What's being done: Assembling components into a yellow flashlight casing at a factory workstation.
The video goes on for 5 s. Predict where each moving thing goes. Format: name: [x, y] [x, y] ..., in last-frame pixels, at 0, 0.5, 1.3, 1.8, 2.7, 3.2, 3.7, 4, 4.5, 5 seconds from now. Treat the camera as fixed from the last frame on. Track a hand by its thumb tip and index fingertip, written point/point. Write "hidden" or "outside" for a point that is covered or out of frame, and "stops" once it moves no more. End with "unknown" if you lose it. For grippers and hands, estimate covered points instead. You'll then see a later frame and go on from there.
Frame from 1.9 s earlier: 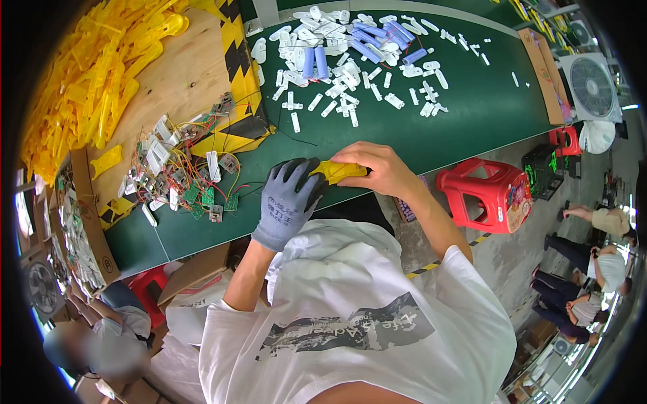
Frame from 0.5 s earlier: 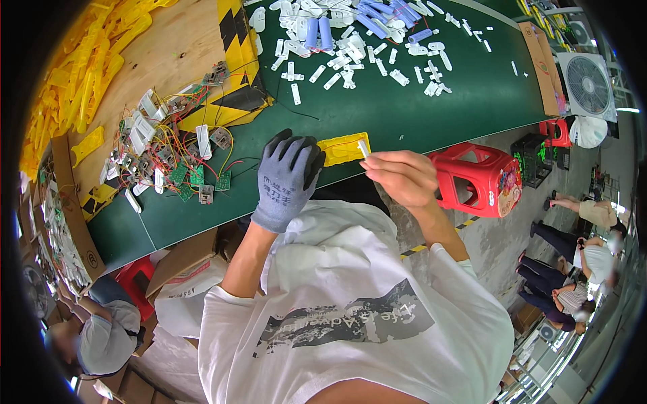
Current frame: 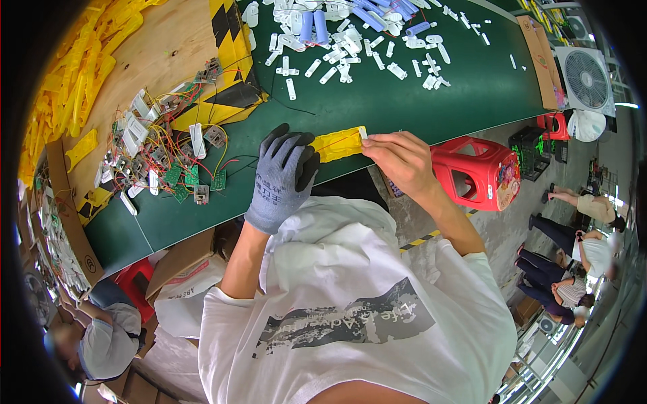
yellow flashlight casing: [321, 148] [319, 151] [321, 153] [319, 154] [259, 156] [265, 153] stops
small white plastic switch: hidden hidden hidden hidden hidden [296, 96] [296, 152] [294, 130] [282, 143] [280, 140]
left hand: [312, 162]/[311, 151] [307, 167]/[305, 155] [310, 166]/[310, 154] [299, 164]/[292, 133] [269, 159]/[243, 125] [263, 146]/[259, 124] [270, 144]/[266, 126] [275, 147]/[270, 128] [274, 151]/[264, 136] [271, 154]/[266, 136]
right hand: [371, 155]/[370, 152] [407, 51]/[403, 40] [342, 157]/[342, 151] [338, 161]/[336, 149] [316, 52]/[319, 46] [287, 100]/[283, 90] [295, 148]/[292, 145] [287, 147]/[287, 136] [286, 155]/[278, 132] [286, 159]/[278, 131]

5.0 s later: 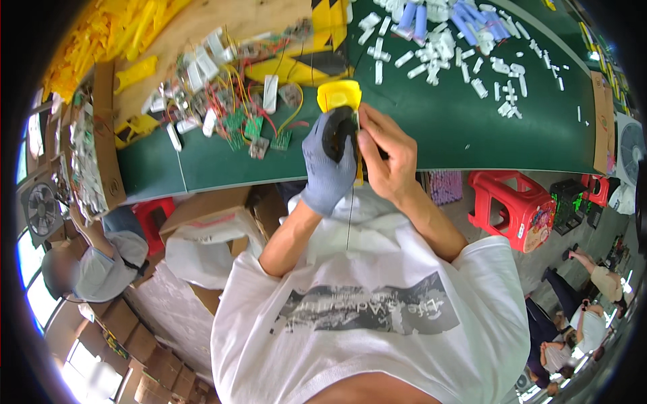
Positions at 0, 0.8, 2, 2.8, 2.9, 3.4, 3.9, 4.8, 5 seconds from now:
yellow flashlight casing: [344, 131] outside outside outside outside outside outside hidden hidden
yellow flashlight casing: hidden hidden [246, 81] [323, 160] [317, 146] [334, 126] [339, 114] [345, 88] [334, 103]
green circuit board with wires: hidden hidden hidden [360, 28] [378, 62] [489, 51] [456, 142] [420, 151] [411, 154]
left hand: [344, 130]/[345, 111] outside [226, 56]/[249, 46] [330, 172]/[330, 146] [322, 158]/[325, 133] [337, 135]/[348, 106] [350, 121]/[346, 114] [361, 113]/[345, 89] [355, 115]/[344, 98]
right hand: [359, 139]/[359, 111] [390, 151]/[392, 142] [420, 93]/[417, 86] [364, 38]/[366, 20] [380, 63]/[381, 42] [474, 59]/[475, 47] [436, 135]/[446, 108] [397, 151]/[392, 141] [386, 159]/[394, 150]

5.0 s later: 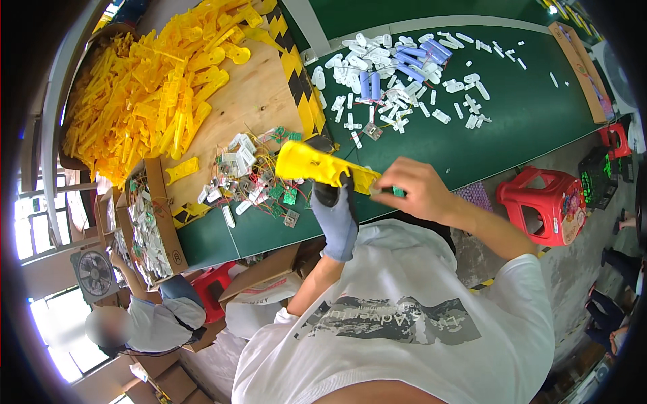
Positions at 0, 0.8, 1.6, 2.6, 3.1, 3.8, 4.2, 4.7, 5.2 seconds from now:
yellow flashlight casing: [328, 170] [291, 155] [276, 149] [370, 169] [371, 166] [373, 174] [376, 179] [378, 178] [366, 176]
green circuit board with wires: [398, 191] [364, 197] [410, 196] [365, 150] [370, 151] [369, 161] [373, 164] [377, 164] [364, 162]
left hand: [345, 175]/[334, 164] [307, 156]/[294, 144] [291, 155]/[261, 140] [366, 185]/[354, 148] [361, 166]/[362, 149] [363, 168]/[363, 164] [365, 171]/[365, 166] [361, 166]/[373, 166] [351, 169]/[357, 163]
right hand: [380, 201]/[383, 192] [379, 229]/[375, 199] [391, 213]/[396, 185] [364, 143]/[377, 154] [368, 141]/[388, 153] [377, 153]/[387, 163] [378, 158]/[389, 169] [383, 157]/[395, 169] [377, 157]/[386, 163]

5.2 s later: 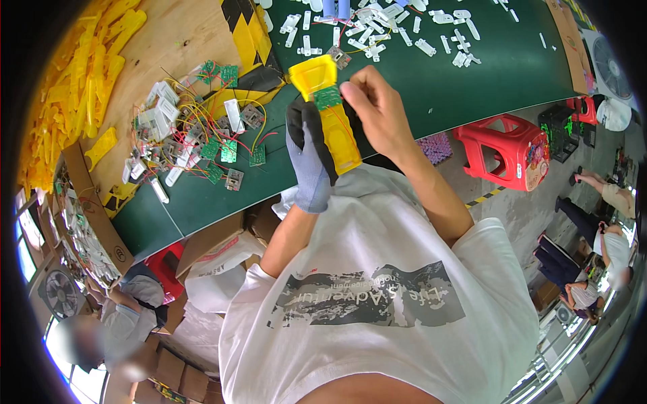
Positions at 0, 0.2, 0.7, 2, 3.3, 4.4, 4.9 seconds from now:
yellow flashlight casing: [330, 115] [322, 102] [352, 123] [354, 122] [353, 126] [350, 124] [348, 127]
green circuit board with wires: [327, 98] [311, 95] hidden hidden hidden hidden hidden
small white plastic insert: hidden hidden hidden hidden [405, 101] [393, 111] [390, 117]
left hand: [310, 107]/[316, 99] [303, 119]/[295, 98] [355, 129]/[355, 115] [343, 132]/[337, 123] [345, 137]/[343, 124] [341, 141]/[339, 128] [332, 139]/[334, 129]
right hand: [344, 91]/[353, 98] [348, 131]/[354, 98] [370, 137]/[369, 108] [422, 70]/[424, 63] [405, 102]/[404, 88] [398, 129]/[399, 121] [444, 18]/[444, 17]

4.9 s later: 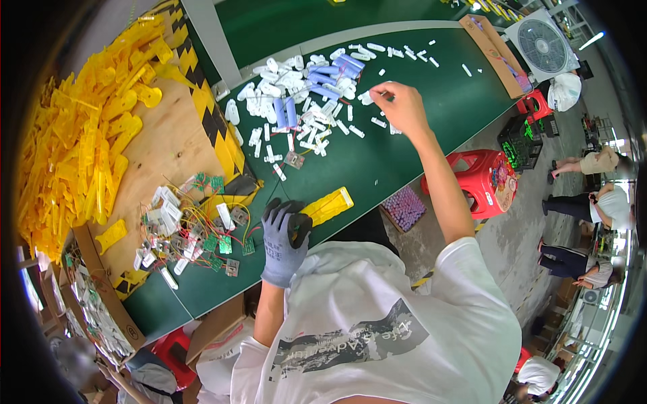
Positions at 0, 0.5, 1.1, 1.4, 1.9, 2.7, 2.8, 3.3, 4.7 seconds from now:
yellow flashlight casing: [314, 213] [313, 214] [310, 213] [312, 217] [312, 214] [271, 226] [273, 226] [292, 220] [293, 214]
purple cylindrical battery: hidden [348, 55] [318, 211] [320, 212] [324, 210] hidden hidden hidden hidden
green circuit board with wires: hidden hidden hidden hidden [303, 217] [269, 210] [270, 210] [292, 201] [295, 197]
left hand: [304, 225]/[303, 217] [306, 228]/[305, 220] [309, 226]/[306, 216] [310, 230]/[307, 219] [311, 262]/[291, 246] [265, 217]/[260, 198] [265, 217]/[264, 199] [289, 210]/[287, 192] [292, 201]/[289, 186]
right hand: [370, 97]/[371, 95] [352, 61]/[349, 52] [335, 211]/[339, 202] [336, 215]/[327, 209] [338, 221]/[326, 195] [340, 112]/[330, 97] [341, 108]/[334, 96] [317, 115]/[327, 107] [313, 208]/[318, 210]

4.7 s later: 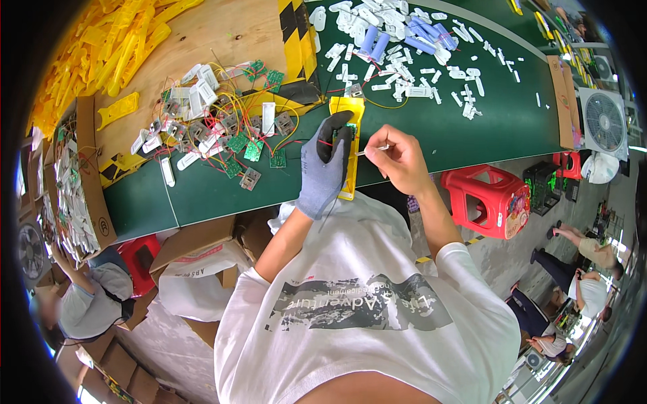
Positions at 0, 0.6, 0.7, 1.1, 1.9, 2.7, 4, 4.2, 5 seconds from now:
yellow flashlight casing: [348, 147] [348, 148] [346, 148] [347, 149] outside outside stops
yellow flashlight casing: hidden hidden hidden hidden hidden hidden [272, 202] [279, 189] [238, 197]
green circuit board with wires: [350, 131] [347, 136] [345, 136] [349, 138] outside hidden hidden hidden hidden
small white plastic switch: [372, 150] [361, 134] [359, 136] [360, 137] hidden hidden hidden hidden hidden
left hand: [346, 133]/[347, 117] [349, 139]/[345, 122] [347, 139]/[343, 122] [347, 145]/[346, 130] outside [403, 65]/[410, 52] [237, 216]/[238, 181] [286, 224]/[268, 189] [255, 204]/[235, 188]
right hand: [367, 150]/[368, 154] [354, 150]/[358, 123] [355, 150]/[358, 121] [356, 154]/[357, 127] [388, 139]/[390, 123] [379, 169]/[379, 165] [300, 207]/[294, 196] [295, 207]/[295, 204] [361, 163]/[380, 160]

